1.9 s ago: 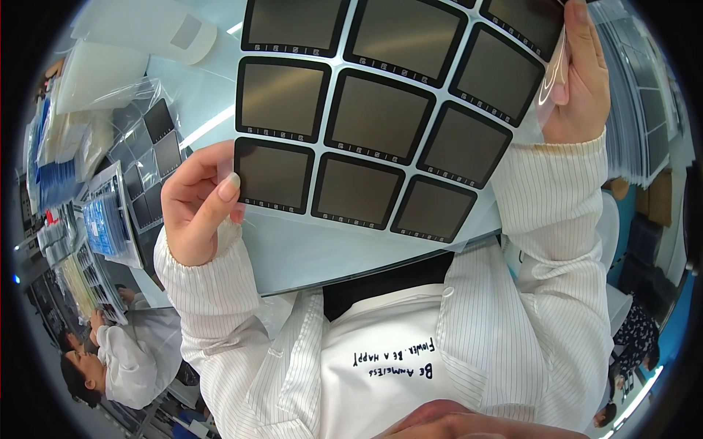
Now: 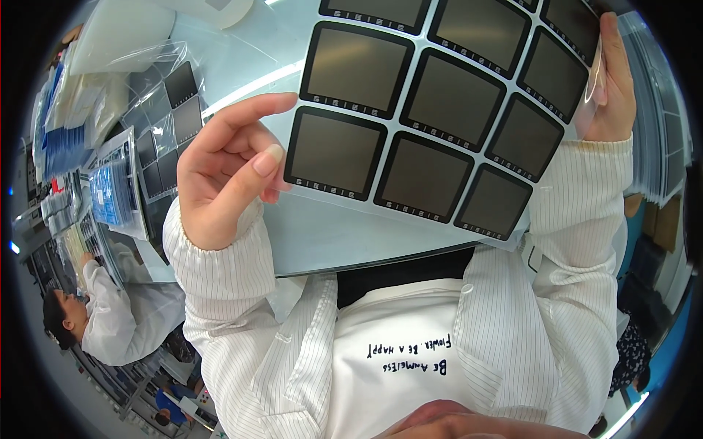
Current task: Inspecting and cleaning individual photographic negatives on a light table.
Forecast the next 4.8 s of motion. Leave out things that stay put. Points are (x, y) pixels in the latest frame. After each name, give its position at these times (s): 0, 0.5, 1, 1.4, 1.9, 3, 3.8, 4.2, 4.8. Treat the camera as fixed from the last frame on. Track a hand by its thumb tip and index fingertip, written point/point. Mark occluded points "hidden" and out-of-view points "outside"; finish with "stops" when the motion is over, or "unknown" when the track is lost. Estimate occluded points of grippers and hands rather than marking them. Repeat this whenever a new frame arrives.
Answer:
clear sheet of dark film panels: (479, 27) (454, 51) (438, 61) (444, 70) (447, 41) (291, 150) (317, 79) (321, 86) outside
single dark film panel: (494, 202) (499, 223) (488, 224) (493, 230) (484, 217) (470, 310) (449, 289) (391, 256) (428, 278)
left hand: (269, 152)/(283, 98) (280, 172)/(303, 123) (285, 160)/(305, 134) (296, 163)/(309, 157) (267, 140)/(280, 130) (444, 337)/(447, 310) (428, 308)/(421, 279) (357, 248)/(378, 176) (432, 274)/(441, 236)
right hand: (610, 14)/(619, 64) (600, 13)/(611, 71) (576, 16)/(560, 23) (567, 11)/(539, 11) outside outside unknown

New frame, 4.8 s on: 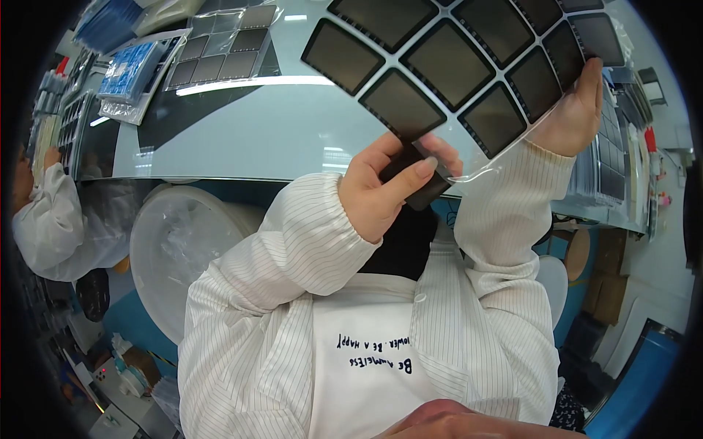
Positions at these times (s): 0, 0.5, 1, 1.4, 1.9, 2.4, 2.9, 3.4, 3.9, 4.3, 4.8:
clear sheet of dark film panels: (492, 31) (542, 51) (468, 56) (437, 76) (400, 116) (394, 161) (394, 170) (393, 165) (387, 140) (382, 118) (384, 81)
single dark film panel: (417, 178) (340, 192) (265, 177) (263, 200) (254, 224) (256, 250) (262, 255) (263, 254) (257, 230) (262, 220) (268, 229)
left hand: (423, 166)/(430, 147) (336, 142)/(363, 121) (305, 159)/(303, 172) (304, 193)/(298, 201) (290, 223)/(284, 225) (290, 258)/(281, 261) (295, 266)/(288, 268) (298, 264)/(293, 263) (290, 229)/(282, 240) (285, 200)/(284, 217) (274, 193)/(287, 205)
right hand: (590, 63)/(578, 47) (640, 90)/(628, 62) (573, 18)/outside (572, 50)/(562, 25) (543, 59)/(528, 37) (495, 80)/(481, 61) (486, 91)/(471, 74) (476, 89)/(468, 74) (468, 79)/(458, 69) (454, 61)/(445, 55) (452, 33)/(438, 40)

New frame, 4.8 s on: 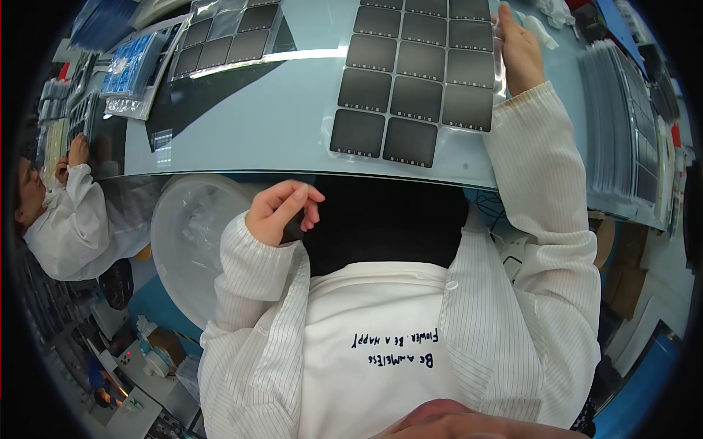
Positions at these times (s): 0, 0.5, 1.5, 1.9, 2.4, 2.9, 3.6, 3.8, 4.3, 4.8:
partly filled clear sheet of film panels: (225, 25) (225, 25) (233, 25) (244, 20) (178, 76) (276, 209) (300, 118) (195, 11) (210, 46) (220, 51)
single dark film panel: hidden hidden hidden hidden (170, 136) (327, 264) (518, 235) (515, 162) (468, 173) (464, 169)
left hand: (300, 186)/(314, 197) (207, 159)/(215, 160) (204, 50)/(169, 53) (206, 55)/(191, 69) (131, 116)/(135, 123) (306, 333)/(304, 318) (59, 156)/(74, 149) (107, 64)/(115, 66) (167, 88)/(144, 85) (267, 97)/(262, 84)
right hand: (494, 12)/(478, 18) (551, 31)/(527, 32) (547, 51)/(521, 56) (542, 49)/(514, 58) (523, 94)/(511, 44) (354, 308)/(319, 220) (489, 286)/(515, 194) (492, 194)/(522, 135) (459, 196)/(472, 165) (456, 193)/(469, 169)

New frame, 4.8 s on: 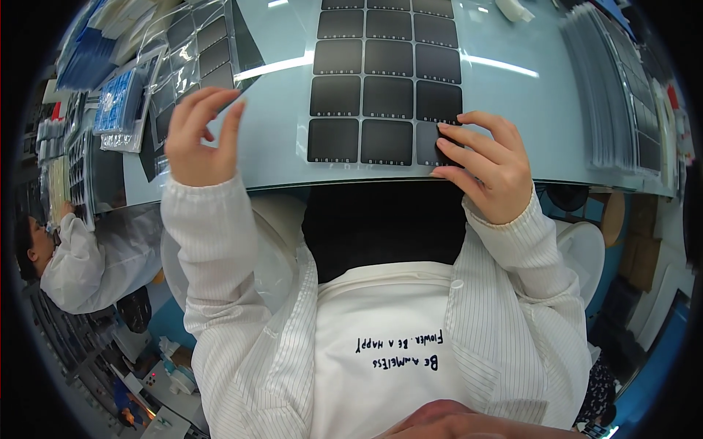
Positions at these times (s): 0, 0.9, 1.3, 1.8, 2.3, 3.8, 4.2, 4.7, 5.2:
clear sheet of dark film panels: (388, 58) (388, 58) (388, 58) (388, 58) (386, 70) (384, 97) (388, 70) (390, 66) (386, 65)
single dark film panel: (448, 146) (441, 147) (441, 147) (441, 147) (445, 157) (449, 190) (450, 156) (451, 151) (448, 150)
left hand: (239, 105)/(232, 94) (307, 135)/(301, 91) (283, 115)/(274, 85) (301, 118)/(278, 84) (303, 152)/(288, 94) (302, 190)/(289, 137) (315, 159)/(295, 116) (318, 149)/(329, 125) (313, 150)/(324, 132)
right hand: (443, 172)/(452, 145) (509, 156)/(510, 124) (496, 163)/(484, 137) (479, 200)/(474, 158) (468, 216)/(463, 201) (452, 219)/(447, 223) (525, 152)/(520, 146) (511, 13)/outside (502, 25)/(510, 23)

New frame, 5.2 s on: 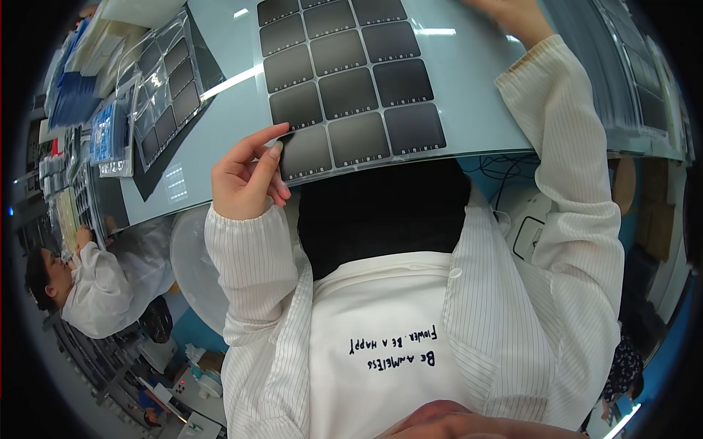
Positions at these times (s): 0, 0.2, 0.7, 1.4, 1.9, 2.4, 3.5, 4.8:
single dark film panel: (414, 128) (415, 131) (404, 140) (404, 134) (404, 130) (413, 129) (404, 145) (413, 131)
white wiping cloth: hidden (458, 14) (404, 100) (394, 136) (437, 113) (490, 71) (410, 127) (516, 27)
right hand: outside (451, 17)/(457, 1) (421, 119)/(415, 99) (410, 142)/(411, 117) (429, 132)/(438, 112) (477, 81)/(490, 67) (420, 138)/(412, 114) (522, 36)/(533, 18)

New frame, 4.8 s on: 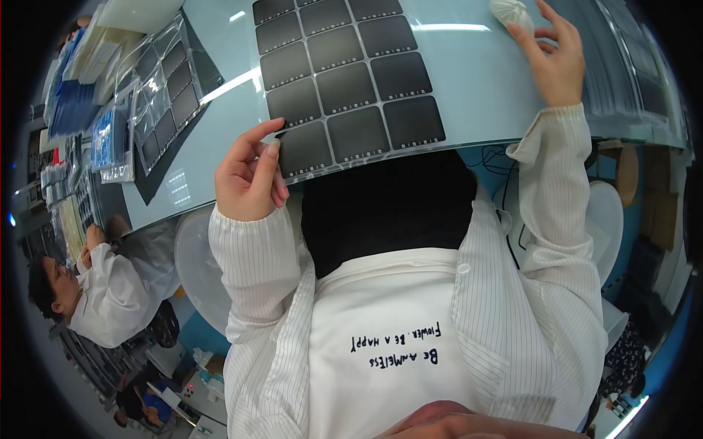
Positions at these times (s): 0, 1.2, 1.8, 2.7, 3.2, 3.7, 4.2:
clear sheet of dark film panels: (334, 48) (441, 50) (640, 48) (621, 18) stops
single dark film panel: (414, 122) (561, 90) hidden hidden hidden hidden hidden
clear sheet of dark film panels: hidden hidden hidden hidden hidden (351, 143) (374, 156)
left hand: (272, 147)/(278, 125) (260, 189)/(284, 156) (270, 179)/(287, 153) (278, 167)/(294, 147) (286, 166)/(303, 146) (237, 146)/(266, 121) (275, 125)/(277, 102)
right hand: (519, 22)/(528, 5) (552, 115)/(539, 127) (677, 130)/(673, 148) outside outside (518, 31)/(496, 23) (483, 107)/(475, 106)

